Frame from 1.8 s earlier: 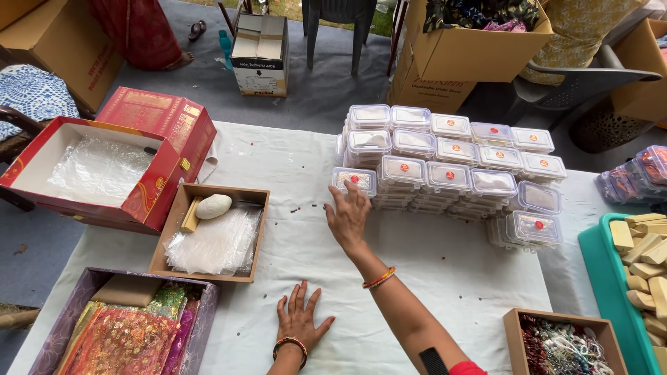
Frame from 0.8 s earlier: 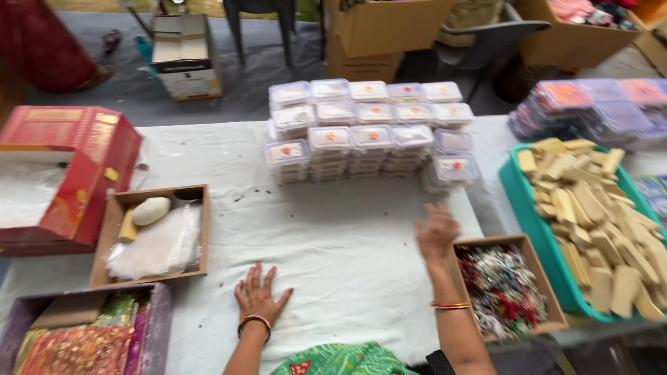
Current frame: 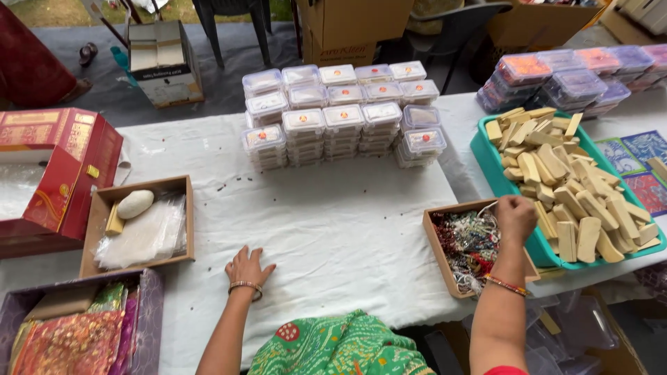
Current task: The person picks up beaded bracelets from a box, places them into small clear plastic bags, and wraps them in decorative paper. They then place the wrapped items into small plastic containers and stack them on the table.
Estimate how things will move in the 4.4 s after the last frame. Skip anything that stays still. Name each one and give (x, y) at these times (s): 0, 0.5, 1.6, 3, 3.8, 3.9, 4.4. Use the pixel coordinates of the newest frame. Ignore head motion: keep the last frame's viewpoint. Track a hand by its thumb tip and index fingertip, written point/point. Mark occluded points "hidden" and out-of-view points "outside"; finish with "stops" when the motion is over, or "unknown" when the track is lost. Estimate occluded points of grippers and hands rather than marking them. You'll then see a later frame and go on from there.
white beaded bracelet: (487, 209) (409, 195) (319, 233) (320, 239) (316, 239) (312, 234) (313, 244)
left hand: (274, 265)/(259, 247) (352, 240)/(348, 218) (317, 235)/(317, 244) (315, 235)/(321, 239) (312, 231)/(318, 234) (310, 231)/(315, 227) (308, 240)/(315, 242)
right hand: (505, 196)/(504, 198) (404, 197)/(399, 192) (326, 224)/(324, 231) (324, 229)/(322, 234) (323, 229)/(320, 230) (321, 233)/(318, 235) (315, 249)/(315, 244)

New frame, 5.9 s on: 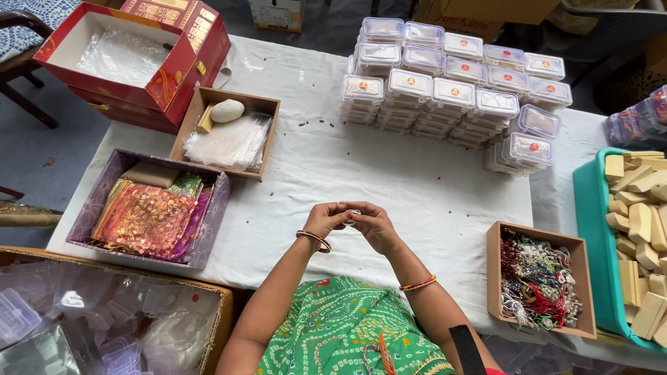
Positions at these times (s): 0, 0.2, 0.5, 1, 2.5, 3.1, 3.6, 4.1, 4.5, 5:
white beaded bracelet: (351, 218) (329, 213) (334, 213) (348, 216) (347, 217) (339, 213) (333, 206) stops
small clear plastic bag: hidden hidden hidden hidden (229, 136) (298, 180) (329, 197) stops
left hand: (348, 213)/(350, 210) (334, 213)/(327, 207) (308, 194)/(301, 186) (244, 153)/(250, 152) (239, 137)/(233, 139) (304, 184)/(305, 169) (326, 193)/(327, 196) (328, 198)/(327, 199) (329, 203)/(320, 193) (330, 199)/(332, 191)
right hand: (355, 214)/(349, 204) (339, 213)/(332, 206) (339, 210)/(334, 205) (353, 213)/(350, 208) (352, 216)/(349, 210) (346, 209)/(341, 205) (335, 205)/(333, 194) stops

